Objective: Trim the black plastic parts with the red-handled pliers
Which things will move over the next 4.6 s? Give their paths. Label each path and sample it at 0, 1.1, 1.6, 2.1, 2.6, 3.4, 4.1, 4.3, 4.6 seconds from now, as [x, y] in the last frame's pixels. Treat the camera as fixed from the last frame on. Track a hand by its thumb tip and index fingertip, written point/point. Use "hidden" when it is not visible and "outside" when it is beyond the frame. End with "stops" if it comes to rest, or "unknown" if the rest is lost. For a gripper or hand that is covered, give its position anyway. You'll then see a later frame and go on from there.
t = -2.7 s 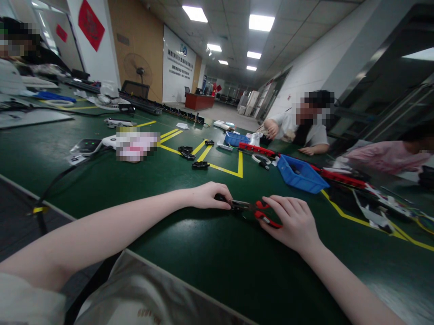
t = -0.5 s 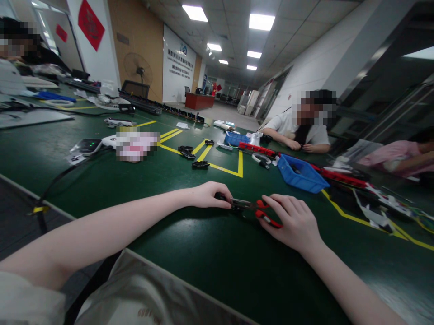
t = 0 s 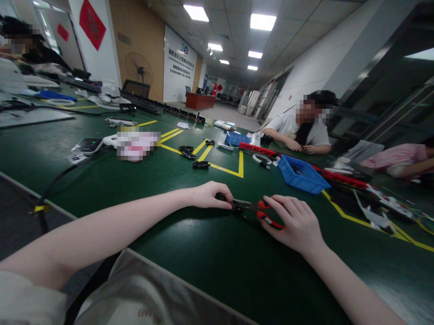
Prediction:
right hand: [265, 215]/[265, 198] [265, 219]/[263, 203] [265, 220]/[260, 206] [265, 221]/[261, 208] [264, 221]/[259, 208] [264, 221]/[261, 205] [264, 222]/[261, 210] stops

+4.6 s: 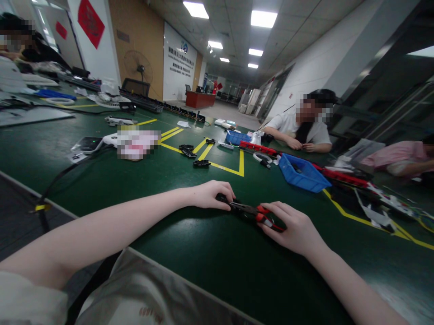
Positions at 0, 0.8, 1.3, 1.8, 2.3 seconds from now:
left hand: [229, 210]/[230, 206] [231, 210]/[231, 206] [231, 210]/[231, 206] [232, 201]/[232, 206] [230, 210]/[233, 207]
right hand: [263, 222]/[260, 208] [262, 219]/[260, 203] [265, 214]/[262, 196] [264, 216]/[260, 197] [263, 215]/[263, 202]

